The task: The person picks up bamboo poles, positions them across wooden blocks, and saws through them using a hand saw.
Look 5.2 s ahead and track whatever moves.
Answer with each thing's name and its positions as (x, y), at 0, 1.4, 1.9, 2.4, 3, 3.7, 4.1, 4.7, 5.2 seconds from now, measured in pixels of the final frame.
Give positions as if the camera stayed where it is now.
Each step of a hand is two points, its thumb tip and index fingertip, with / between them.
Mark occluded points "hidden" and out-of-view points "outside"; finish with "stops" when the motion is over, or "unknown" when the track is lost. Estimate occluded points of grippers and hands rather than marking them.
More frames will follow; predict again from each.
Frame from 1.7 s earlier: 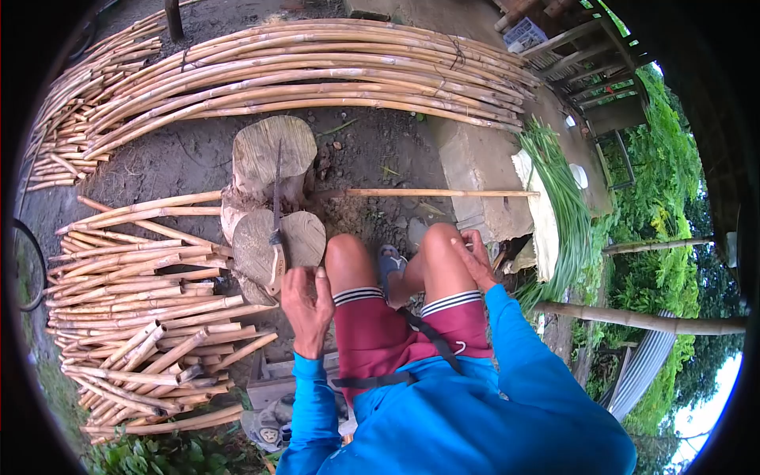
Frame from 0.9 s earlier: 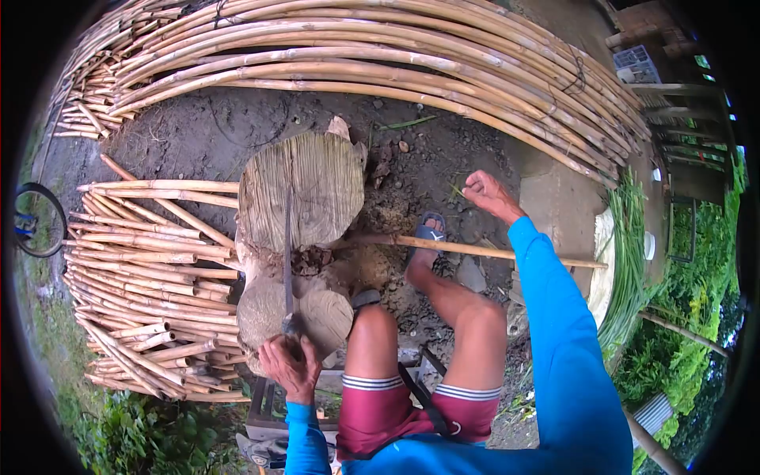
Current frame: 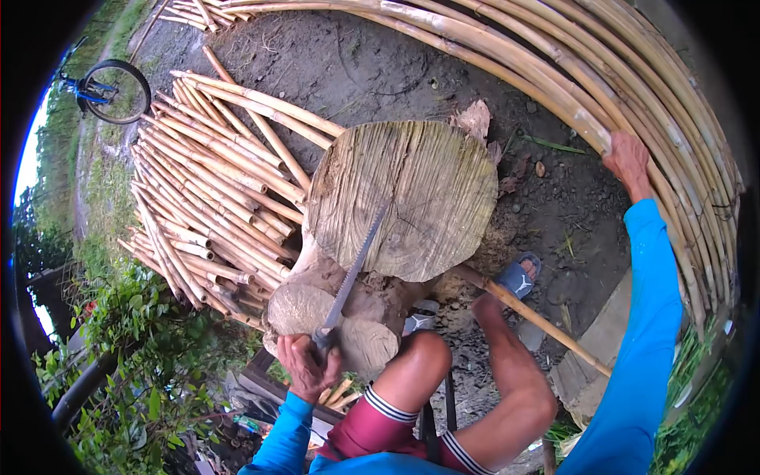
hand saw: (348, 283) (268, 433) outside (332, 470) (396, 463) (402, 445) (427, 438) (404, 419) (414, 431)
long thick bamboo pole: (558, 101) (490, 250) (517, 289) (471, 254) (455, 229) (469, 250) (442, 237) stops
thin bamboo measuring stick: (534, 317) (534, 317) (534, 317) (534, 317) (534, 317) (534, 317) (581, 345) (578, 351) (581, 380)
left hand: (336, 348)/(311, 342) (277, 423)/(281, 420) (231, 470)/(249, 474) (321, 464)/(327, 457) (391, 453)/(389, 442) (380, 445)/(383, 440) (394, 447)/(393, 442) (383, 431)/(379, 425) (389, 438)/(388, 433)
right hand: (610, 153)/(615, 145) outside/(561, 462) (556, 433)/(570, 419) (541, 405)/(555, 387) (547, 392)/(563, 373) (522, 371)/(524, 342) (544, 338)/(561, 324) (547, 358)/(557, 346) (542, 393)/(563, 382)

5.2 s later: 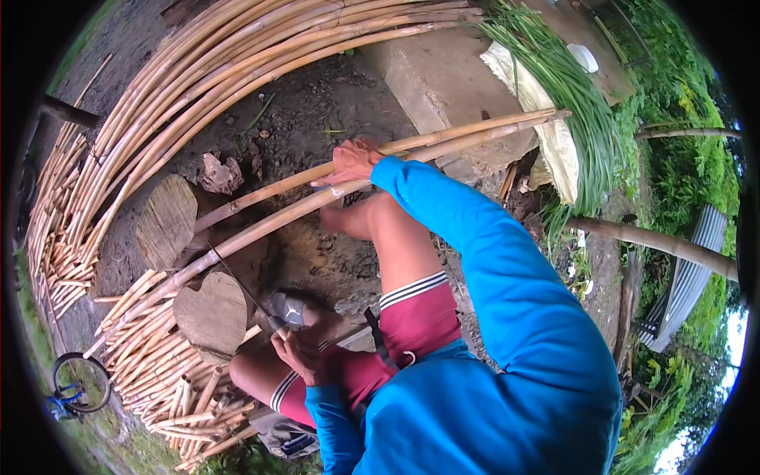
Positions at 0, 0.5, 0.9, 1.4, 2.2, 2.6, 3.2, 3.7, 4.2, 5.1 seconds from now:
hand saw: (249, 294) (250, 290) (247, 287) (256, 283) (229, 270) (234, 269) (235, 265) (230, 262) (238, 269) (236, 285)
thin bamboo measuring stick: (386, 150) (412, 148) (421, 151) (422, 148) (424, 148) (420, 154) (421, 155) (428, 149) (296, 99) (231, 155)
left hand: (288, 333)/(293, 334) (287, 331)/(292, 332) (287, 330)/(287, 332) (284, 320)/(283, 321) (248, 305)/(248, 306) (251, 300)/(255, 306) (253, 297)/(263, 306) (250, 296)/(267, 309) (252, 295)/(268, 304) (247, 303)/(270, 305)
right hand: (318, 188)/(352, 168) (376, 176)/(407, 157) (392, 161)/(407, 154) (389, 151)/(403, 155) (392, 149)/(404, 153) (394, 152)/(408, 156) (393, 153)/(407, 157) (387, 154)/(404, 158) (296, 163)/(346, 176) (282, 340)/(299, 337)

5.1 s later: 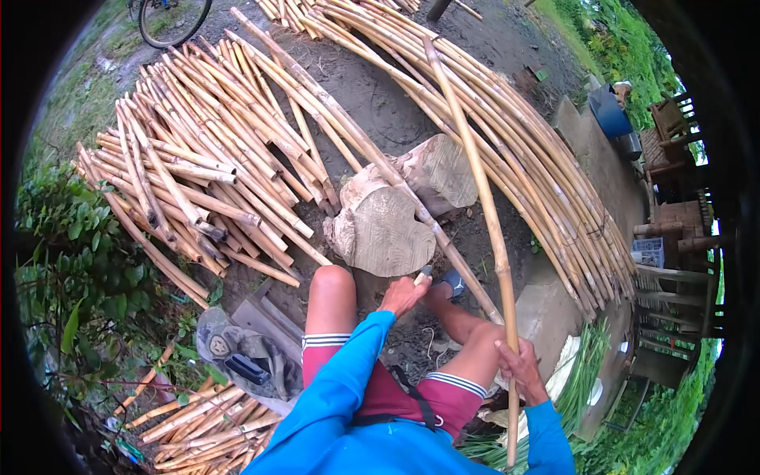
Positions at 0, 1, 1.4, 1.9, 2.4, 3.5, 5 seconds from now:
hand saw: (432, 261) hidden hidden hidden (427, 272) (441, 252) (460, 269)
long thick bamboo pole: (410, 199) (410, 199) (410, 199) (410, 199) (410, 199) (410, 199) (457, 255)
thin bamboo measuring stick: (489, 214) (386, 111) (402, 135) (383, 112) (464, 140) (568, 323) (579, 316)
left hand: (430, 279)/(412, 293) (425, 285)/(415, 289) (411, 296)/(403, 300) (421, 292)/(415, 291) (425, 281)/(412, 298) (427, 280)/(413, 296) (441, 296)/(424, 310)
right hand: (498, 343)/(502, 352) (348, 123)/(354, 124) (342, 126)/(349, 127) (344, 127)/(351, 126) (391, 136)/(395, 141) (570, 348)/(575, 348) (466, 282)/(469, 276)

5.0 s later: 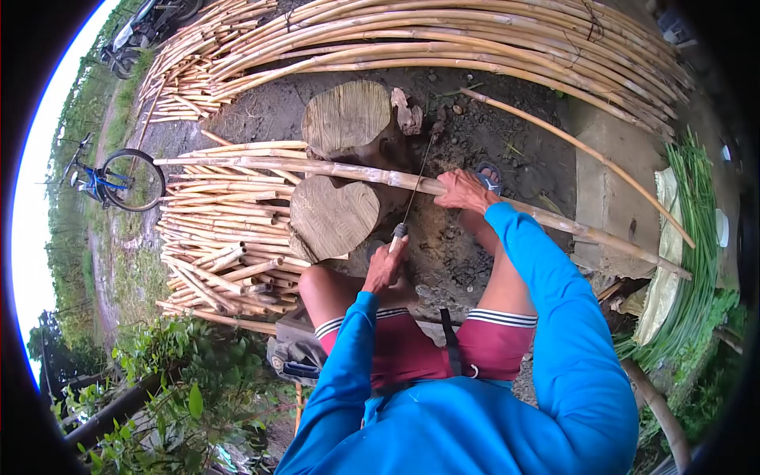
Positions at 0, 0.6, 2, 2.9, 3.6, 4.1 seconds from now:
hand saw: (413, 196) (419, 198) (439, 212) (443, 203) (439, 219) (448, 194)
long thick bamboo pole: (410, 182) (416, 184) (438, 188) stops
left hand: (403, 238)/(402, 259) (414, 243)/(414, 265) (434, 247)/(433, 263) (441, 246)/(437, 259) (438, 264)/(433, 273) (447, 240)/(443, 257)
right hand: (440, 201)/(446, 190) (451, 199)/(455, 192) (467, 202)/(475, 195) (473, 210)/(486, 198) stops

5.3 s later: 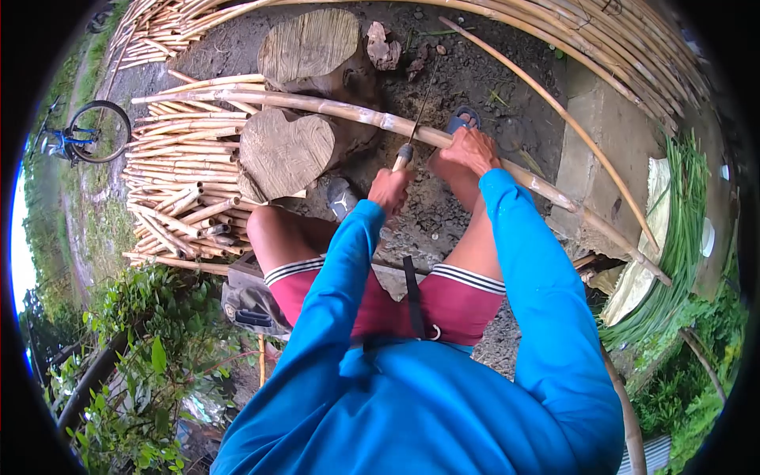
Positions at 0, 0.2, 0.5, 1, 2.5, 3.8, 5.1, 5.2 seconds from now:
hand saw: (414, 128) (392, 185) (402, 155) (404, 160) (398, 161) (399, 162) (396, 187) (393, 188)
left hand: (411, 179)/(408, 187) (381, 239)/(379, 233) (399, 203)/(390, 215) (392, 212)/(391, 217) (391, 210)/(382, 218) (392, 211)/(388, 220) (389, 233)/(382, 243) (388, 237)/(382, 246)

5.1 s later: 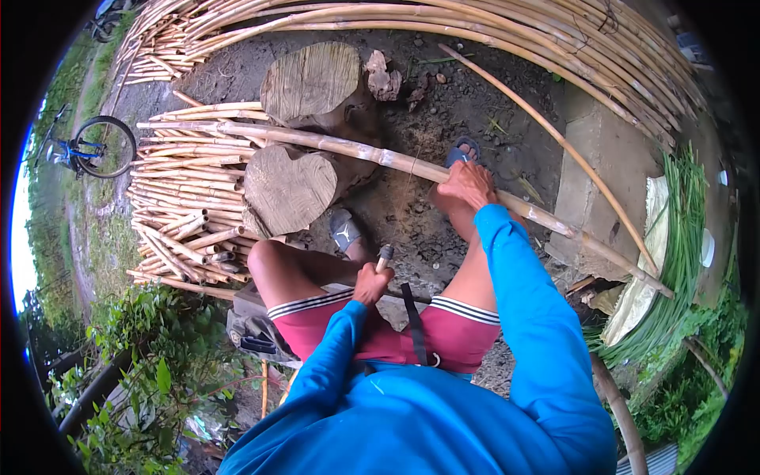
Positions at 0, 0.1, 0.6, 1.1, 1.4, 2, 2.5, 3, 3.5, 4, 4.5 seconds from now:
hand saw: (397, 223) (394, 225) (405, 191) (395, 211) (408, 179) (371, 230) (340, 200) (366, 199) (390, 181) (402, 178) (401, 174)
left hand: (390, 268)/(383, 278) (389, 272)/(384, 280) (395, 255)/(393, 253) (384, 267)/(379, 272) (400, 236)/(393, 244) (361, 306)/(361, 308) (356, 261)/(347, 272) (372, 257)/(366, 265) (390, 240)/(385, 245) (395, 232)/(389, 239) (398, 222)/(390, 231)
right hand: (447, 182)/(458, 173) (445, 186)/(456, 178) (447, 186)/(460, 181) (445, 190)/(459, 191) (449, 189)/(458, 188) (447, 191)/(460, 182) (447, 191)/(459, 176) (440, 188)/(455, 169) (438, 185)/(448, 177) stops

